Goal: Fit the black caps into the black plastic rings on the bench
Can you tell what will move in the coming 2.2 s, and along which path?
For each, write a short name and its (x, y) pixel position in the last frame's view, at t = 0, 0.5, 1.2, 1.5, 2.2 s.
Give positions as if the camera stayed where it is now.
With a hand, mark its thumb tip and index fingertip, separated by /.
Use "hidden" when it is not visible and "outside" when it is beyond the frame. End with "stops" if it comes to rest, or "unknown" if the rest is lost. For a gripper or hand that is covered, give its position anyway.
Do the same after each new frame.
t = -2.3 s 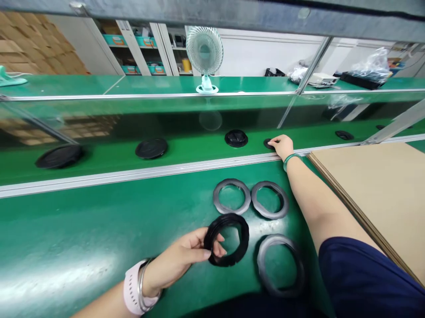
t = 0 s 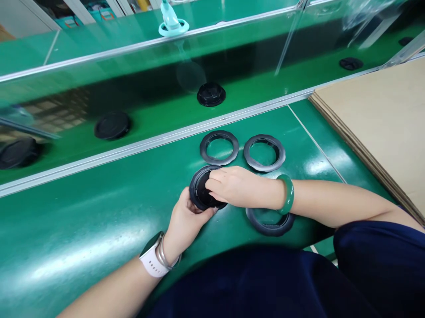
right hand: (210, 190)/(212, 188) (213, 191)/(215, 191) (215, 192)/(208, 191) (214, 194)/(204, 185) (211, 178)/(213, 175)

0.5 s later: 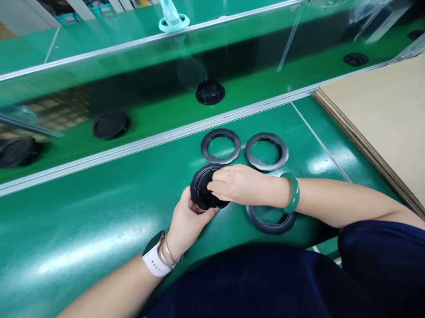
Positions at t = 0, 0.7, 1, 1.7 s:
right hand: (214, 191)/(217, 190) (217, 191)/(210, 189) (215, 193)/(205, 184) (213, 177)/(215, 174)

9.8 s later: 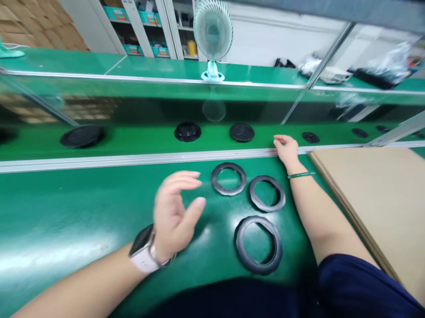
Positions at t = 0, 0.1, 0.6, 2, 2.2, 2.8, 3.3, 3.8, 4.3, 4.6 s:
black plastic ring: (228, 178) (228, 178) (223, 187) (220, 182) (218, 184) stops
round black cap: (310, 137) (310, 137) (310, 137) (239, 156) (214, 179) (220, 180) (221, 182) stops
left hand: (210, 198)/(211, 185) (221, 206)/(228, 192) (221, 203)/(228, 199) (221, 199)/(214, 187) (220, 200)/(215, 182) stops
right hand: (276, 141)/(274, 137) (276, 141)/(275, 138) (280, 138)/(280, 136) (245, 153)/(245, 153) (223, 179)/(217, 179) (221, 185)/(221, 187) stops

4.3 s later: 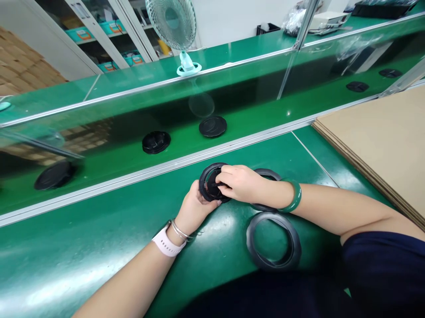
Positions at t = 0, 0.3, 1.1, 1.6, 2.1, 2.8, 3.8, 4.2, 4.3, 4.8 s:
round black cap: (216, 183) (216, 184) (217, 184) (217, 184) (215, 182) (242, 155) (213, 180) (215, 181) stops
right hand: (220, 185)/(219, 184) (221, 185)/(219, 183) (221, 185)/(219, 183) (221, 185)/(220, 184) (218, 185)/(219, 185) (243, 154)/(242, 155) (218, 183)/(222, 186) (217, 184)/(221, 184) stops

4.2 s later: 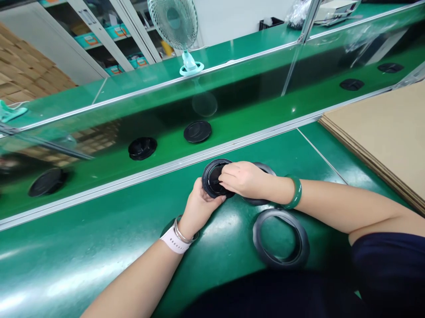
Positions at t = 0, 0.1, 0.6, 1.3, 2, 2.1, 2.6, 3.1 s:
black plastic ring: (219, 179) (220, 180) (220, 182) (221, 182) (224, 181) (224, 184) (221, 185) (236, 123)
round black cap: (219, 179) (220, 180) (219, 182) (220, 183) (224, 183) (224, 185) (221, 185) (235, 120)
left hand: (226, 196)/(213, 180) (227, 197)/(214, 181) (228, 199)/(213, 182) (229, 198)/(215, 183) (229, 200)/(215, 173) (226, 195)/(215, 174) (215, 184)/(213, 175) (219, 185)/(215, 176)
right hand: (221, 182)/(225, 183) (221, 183)/(224, 182) (222, 185)/(222, 184) (224, 184)/(215, 178) (223, 171)/(227, 164) (222, 173)/(228, 166) (220, 188)/(220, 171) (234, 135)/(234, 124)

